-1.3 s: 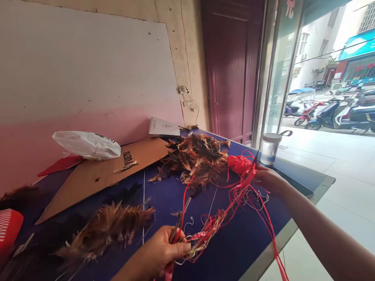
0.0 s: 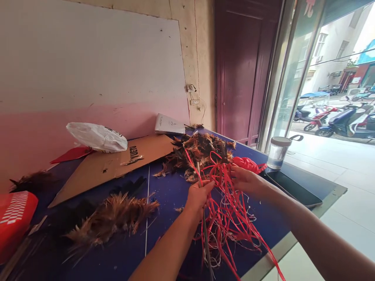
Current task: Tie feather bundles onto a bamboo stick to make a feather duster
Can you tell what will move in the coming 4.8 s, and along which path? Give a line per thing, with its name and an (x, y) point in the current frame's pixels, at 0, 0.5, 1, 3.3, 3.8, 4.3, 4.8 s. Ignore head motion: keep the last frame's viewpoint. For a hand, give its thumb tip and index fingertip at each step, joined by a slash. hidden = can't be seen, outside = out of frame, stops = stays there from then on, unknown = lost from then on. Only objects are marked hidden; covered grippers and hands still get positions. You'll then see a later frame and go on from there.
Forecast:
bamboo stick: (205, 226) (210, 228) (156, 243) (60, 262) (117, 271) (113, 271) (116, 272)
red plastic string: (227, 211) (227, 219) (198, 226) (170, 247) (183, 234) (174, 229) (175, 227)
red-handled scissors: (226, 164) (231, 141) (176, 190) (203, 185) stops
left hand: (214, 179)/(209, 181) (210, 183)/(212, 186) (167, 204)/(173, 206) (90, 261)/(91, 252) (169, 229)/(169, 234) (164, 218)/(168, 215) (163, 227)/(163, 230)
right hand: (234, 187)/(222, 168) (226, 154)/(223, 151) (181, 195)/(180, 195) (177, 238)/(174, 242) (180, 224)/(176, 228) (173, 213)/(175, 218) (175, 212)/(175, 215)

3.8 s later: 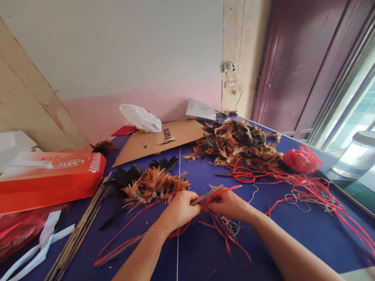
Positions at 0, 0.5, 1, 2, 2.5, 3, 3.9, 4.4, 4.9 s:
bamboo stick: (158, 227) (155, 226) (157, 227) (158, 219) (161, 217) (166, 218) hidden hidden (210, 187)
red plastic string: (214, 217) (206, 210) (207, 208) (203, 208) (201, 204) (200, 206) (203, 203) (204, 203) (188, 198)
left hand: (201, 208)/(200, 212) (197, 198)/(199, 195) (195, 205)/(195, 207) (197, 197)/(195, 201) (193, 194)/(193, 196) (195, 194)/(191, 201) (200, 193)/(199, 205) unknown
right hand: (211, 207)/(207, 209) (205, 195)/(207, 200) (207, 194)/(206, 197) (206, 196)/(211, 201) (207, 195)/(212, 201) (205, 200)/(212, 206) (206, 200)/(211, 207) (205, 197)/(211, 207) (205, 204)/(213, 214)

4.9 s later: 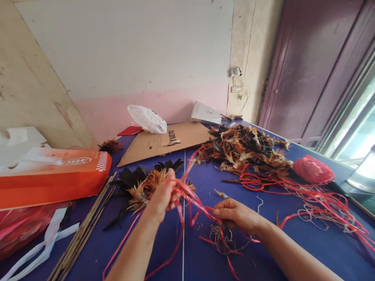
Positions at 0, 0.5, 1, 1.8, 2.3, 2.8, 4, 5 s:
bamboo stick: (219, 194) (147, 162) (156, 190) (197, 180) (188, 178) (233, 180) (249, 182) (183, 191)
red plastic string: (196, 203) (202, 188) (210, 196) (219, 187) (230, 190) (235, 199) (243, 204) (246, 183)
left hand: (173, 172)/(182, 191) (153, 181)/(150, 181) (169, 194)/(167, 197) (207, 191)/(200, 193) (199, 187)/(196, 188) (243, 192)/(238, 195) (253, 205)/(260, 199) (199, 190)/(200, 193)
right hand: (214, 211)/(222, 223) (232, 181)/(235, 191) (229, 184)/(225, 190) (246, 177)/(249, 182) (263, 166)/(263, 171) (256, 191)/(260, 206) (253, 208)/(241, 225) (334, 166)/(326, 157)

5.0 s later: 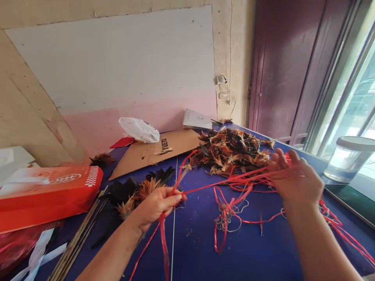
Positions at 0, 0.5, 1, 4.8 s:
bamboo stick: (167, 199) (116, 224) (200, 219) (116, 260)
red plastic string: (226, 185) (221, 199) (226, 208) outside
left hand: (182, 196)/(184, 199) (139, 188)/(143, 186) (234, 191)/(235, 188) (144, 210)/(150, 212)
right hand: (299, 162)/(292, 155) (297, 157)/(267, 147) (254, 173)/(223, 166) unknown

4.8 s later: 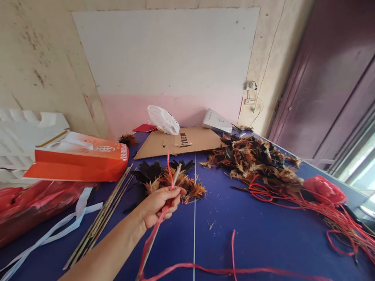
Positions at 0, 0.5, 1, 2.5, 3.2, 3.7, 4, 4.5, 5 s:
bamboo stick: (158, 225) (201, 230) (202, 212) (200, 225) (204, 222) stops
red plastic string: (176, 266) (215, 236) (208, 223) (227, 231) stops
brown feather bundle: (182, 186) (182, 186) (182, 186) (182, 186) (184, 183) (201, 177) (204, 172) stops
black feather bundle: (149, 172) (149, 172) (149, 172) (149, 172) (149, 172) (149, 172) (149, 172) (147, 172) (164, 160)
left hand: (181, 190)/(185, 193) (221, 205)/(222, 212) (214, 198)/(214, 206) (204, 201)/(201, 211) (165, 186)/(164, 190) (192, 186)/(193, 187) (169, 182)/(170, 186) (162, 182)/(159, 195) (166, 180)/(164, 185)

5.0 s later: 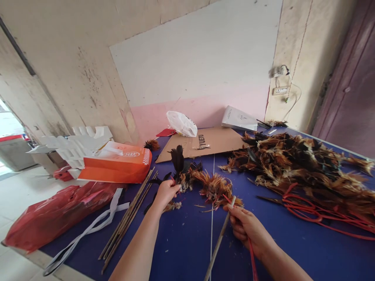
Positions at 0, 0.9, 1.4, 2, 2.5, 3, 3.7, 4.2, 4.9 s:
bamboo stick: (220, 238) (217, 239) (217, 240) (214, 237) (213, 236) (211, 237) stops
red plastic string: (252, 254) (248, 265) (247, 265) (245, 263) (247, 264) (245, 264) (247, 266) (248, 264) (249, 263)
black feather bundle: (178, 164) (223, 180) (221, 179) (214, 176) (223, 178) (232, 183) (234, 185) (235, 185) (238, 186)
left hand: (181, 185)/(179, 189) (223, 205)/(220, 206) (220, 205)/(222, 207) (217, 203)/(217, 202) (224, 209)/(225, 203) (222, 205)/(225, 204) (222, 208)/(218, 212) (221, 205)/(220, 211) (225, 207)/(223, 220)
right hand: (228, 205)/(226, 209) (223, 206)/(225, 206) (223, 208)/(223, 205) (224, 206)/(226, 202) (226, 204)/(231, 208) (221, 208)/(227, 213) (221, 210)/(222, 210) (222, 208)/(223, 216) (226, 205)/(229, 212)

